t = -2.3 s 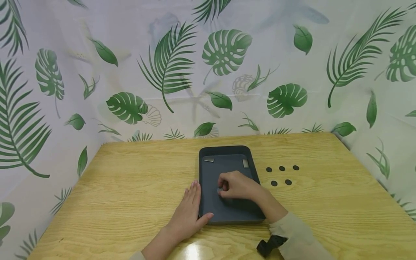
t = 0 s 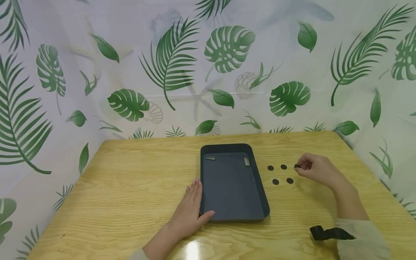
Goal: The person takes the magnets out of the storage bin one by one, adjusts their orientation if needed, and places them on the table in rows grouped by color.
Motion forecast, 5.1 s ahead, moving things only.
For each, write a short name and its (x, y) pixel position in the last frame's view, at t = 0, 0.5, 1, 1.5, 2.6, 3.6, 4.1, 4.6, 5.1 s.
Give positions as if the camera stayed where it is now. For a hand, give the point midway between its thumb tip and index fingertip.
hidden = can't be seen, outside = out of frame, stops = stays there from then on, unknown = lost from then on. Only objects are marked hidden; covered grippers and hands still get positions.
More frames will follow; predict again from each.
round black magnet: (296, 166) (303, 172) (303, 178) stops
right hand: (295, 166) (301, 170) (302, 176) (301, 173) (288, 158) (255, 148) (239, 142) (231, 139) (226, 140)

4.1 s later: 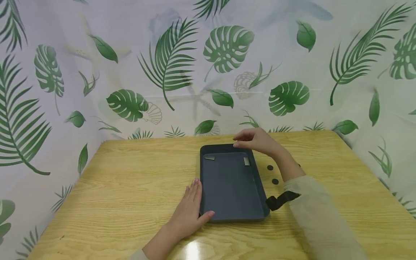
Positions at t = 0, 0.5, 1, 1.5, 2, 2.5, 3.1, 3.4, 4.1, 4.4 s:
right hand: (238, 142) (230, 138) (225, 139) (220, 147) (217, 152) (216, 154) (217, 156) (218, 158) (219, 155) (218, 155)

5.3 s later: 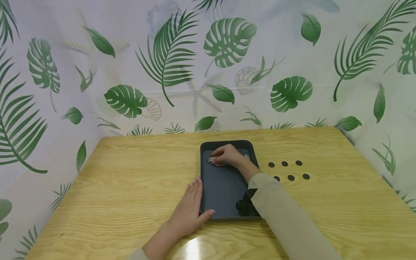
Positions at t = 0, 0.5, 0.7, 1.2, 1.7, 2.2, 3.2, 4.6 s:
rectangular silver magnet: (211, 160) (208, 162) (208, 164) (209, 166) (212, 172) (217, 175) (231, 190) (282, 189)
right hand: (218, 157) (216, 162) (216, 163) (218, 166) (221, 171) (227, 172) (241, 187) (284, 188)

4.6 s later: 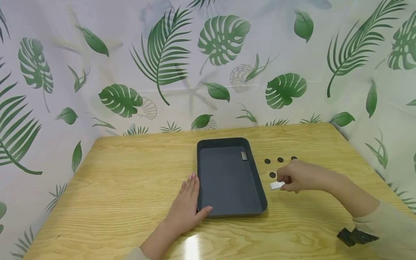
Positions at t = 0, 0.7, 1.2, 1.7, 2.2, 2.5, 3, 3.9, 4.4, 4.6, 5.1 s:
rectangular silver magnet: (277, 185) (280, 186) (278, 189) (278, 193) (277, 196) stops
right hand: (280, 184) (283, 185) (280, 188) (280, 190) (281, 192) (281, 191) (283, 186) (273, 171) (263, 163) (258, 160) (242, 154)

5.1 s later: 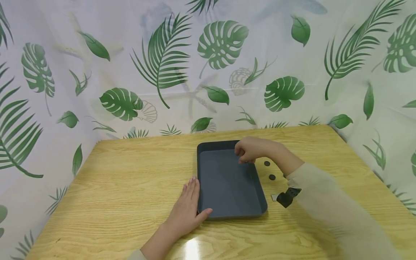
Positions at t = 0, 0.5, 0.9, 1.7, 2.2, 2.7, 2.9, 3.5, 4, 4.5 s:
rectangular silver magnet: (244, 159) (244, 160) hidden hidden hidden (231, 178) (233, 179) (230, 176) (232, 180) (235, 179)
right hand: (241, 156) (242, 155) (243, 154) (236, 158) (230, 170) (240, 175) (244, 178) (236, 173) (240, 175) (244, 173)

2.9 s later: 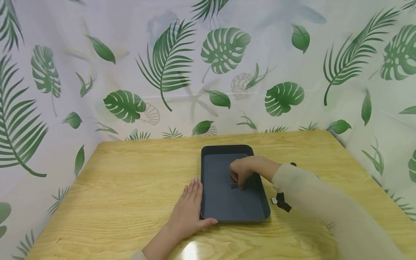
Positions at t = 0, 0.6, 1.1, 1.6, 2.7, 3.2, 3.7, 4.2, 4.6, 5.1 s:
rectangular silver magnet: (233, 181) (230, 179) (233, 183) (236, 181) (274, 178) (300, 181) (312, 193) (312, 199) stops
right hand: (244, 180) (237, 175) (240, 177) (245, 175) (279, 176) (301, 180) (313, 191) (313, 196) stops

